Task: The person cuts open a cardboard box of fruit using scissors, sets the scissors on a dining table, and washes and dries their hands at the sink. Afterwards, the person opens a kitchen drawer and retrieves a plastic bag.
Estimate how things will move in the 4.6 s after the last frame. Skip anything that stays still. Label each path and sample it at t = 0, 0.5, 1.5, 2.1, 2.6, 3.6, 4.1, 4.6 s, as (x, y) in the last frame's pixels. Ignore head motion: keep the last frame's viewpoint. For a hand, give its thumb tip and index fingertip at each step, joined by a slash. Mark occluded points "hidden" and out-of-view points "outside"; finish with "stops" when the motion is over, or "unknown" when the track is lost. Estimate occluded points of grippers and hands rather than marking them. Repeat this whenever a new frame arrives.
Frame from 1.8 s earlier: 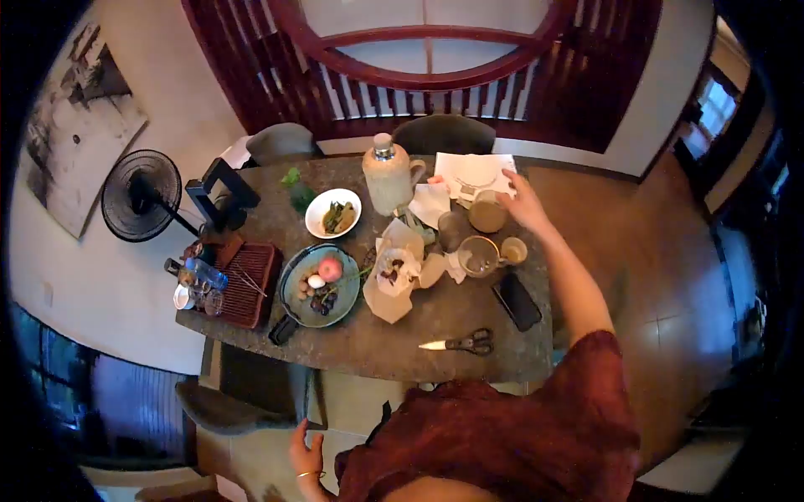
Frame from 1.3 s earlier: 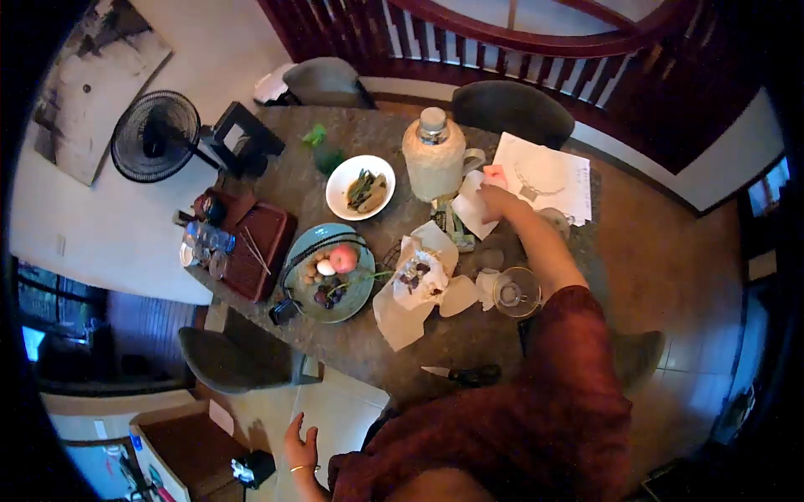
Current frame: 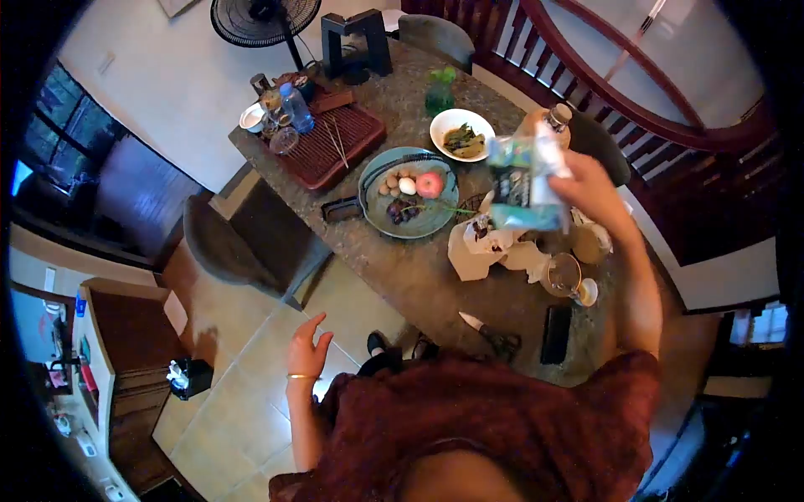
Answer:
green tissue pack: (525, 184) (408, 291) (411, 266) (413, 268) (432, 276) stops
white tissues: (548, 148) (418, 272) (413, 317) (411, 321) (432, 319) (232, 415) (269, 365) (249, 339)
left hand: (330, 335)/(321, 315) (385, 301)/(389, 290) (401, 281)/(405, 275) (412, 279)/(415, 272) (301, 220)/(315, 197) (311, 290)/(312, 275) (345, 311)/(350, 296) (274, 214)/(277, 202)
right hand: (551, 183)/(544, 170) (416, 291)/(429, 285) (425, 329)/(421, 303) (427, 326)/(410, 306) (448, 329)/(440, 306) (230, 471)/(196, 457) (228, 392)/(257, 384) (232, 374)/(210, 351)

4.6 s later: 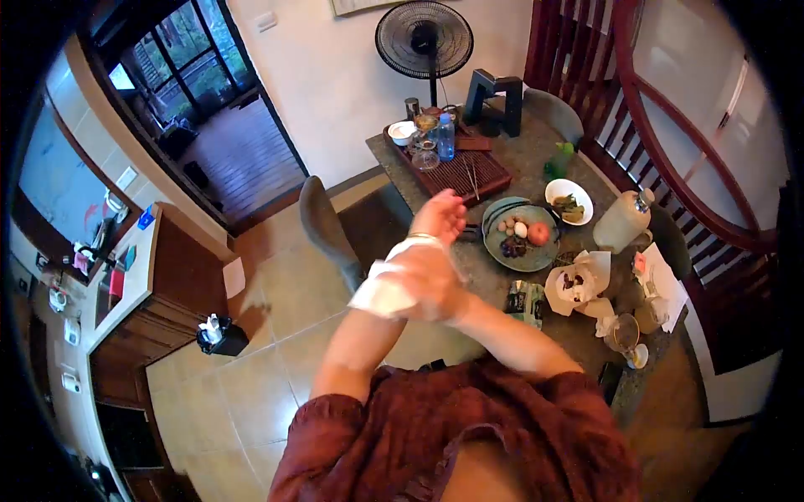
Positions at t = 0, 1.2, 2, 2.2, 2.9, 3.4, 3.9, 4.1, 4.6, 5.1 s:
white tissues: (392, 284) (444, 202) (496, 278) (528, 252) (466, 264) (453, 249) (499, 254) (488, 275) (476, 301) (532, 289)
left hand: (451, 196)/(451, 191) (469, 239)/(434, 178) (477, 255)/(513, 242) (466, 248)/(506, 240) (489, 291)/(490, 272) (429, 234)/(458, 243) (460, 243)/(487, 237) (467, 243)/(507, 249) (532, 298)/(546, 288) (535, 317)/(539, 313)
right hand: (394, 290)/(385, 262) (457, 180)/(429, 167) (491, 80)/(465, 70) (412, 100)/(413, 84) (427, 251)/(427, 249) (445, 305)/(440, 303) (487, 268)/(490, 231) (489, 272)/(494, 251) (483, 289)/(479, 270) (539, 277)/(534, 280)

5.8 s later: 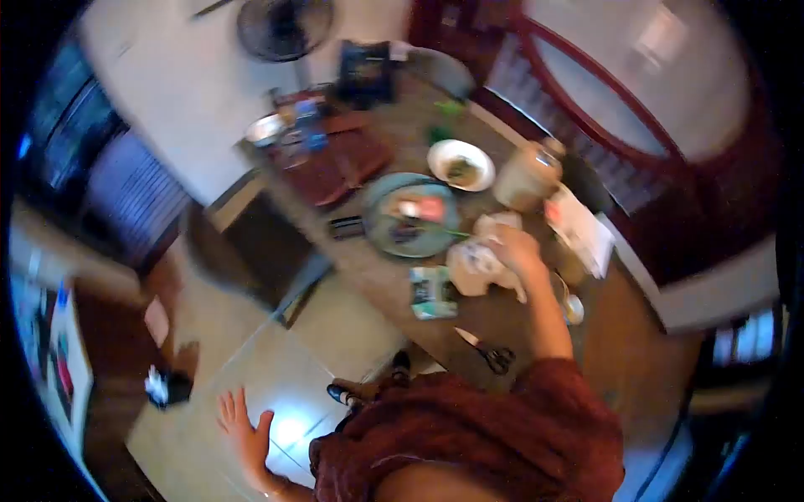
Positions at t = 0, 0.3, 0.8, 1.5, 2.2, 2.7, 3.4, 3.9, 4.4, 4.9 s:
left hand: (269, 418)/(239, 390) (214, 473)/(188, 458) outside outside unknown
right hand: (483, 241)/(492, 229) (244, 379)/(215, 344) (167, 464)/(158, 460) unknown

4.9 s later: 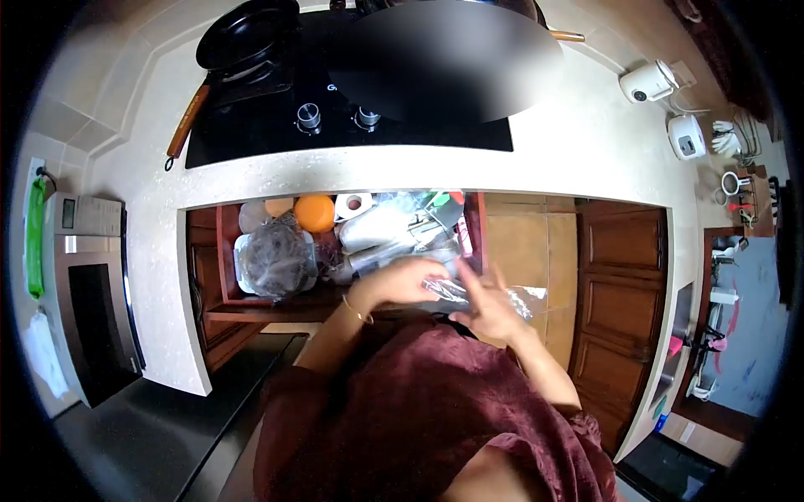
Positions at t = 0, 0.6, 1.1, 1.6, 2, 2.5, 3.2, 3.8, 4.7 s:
clear plastic bag: (467, 289) (429, 280) (429, 292) (436, 295) (439, 293) (424, 280) (440, 291) (448, 295) (524, 217)
slim roll of plastic bags: hidden hidden hidden hidden hidden (364, 244) (350, 240) (346, 241) (337, 239)
white bundle of plastic bags: (374, 228) (379, 240) (381, 254) (395, 242) (395, 242) (395, 242) (395, 242) (395, 242) hidden
left hand: (435, 296)/(448, 281) (394, 243)/(391, 235) (402, 256)/(395, 248) (394, 219)/(390, 219) (392, 207)/(392, 196) (338, 249)/(351, 241) (335, 244)/(334, 239) (353, 260)/(338, 231) (402, 217)/(403, 220)
right hand: (460, 317)/(460, 262) (458, 302)/(457, 295) (457, 315)/(448, 304) (456, 330)/(454, 312) (463, 330)/(461, 309) (469, 299)/(461, 279) (482, 295)/(481, 290) (490, 302)/(488, 301) (638, 172)/(627, 172)

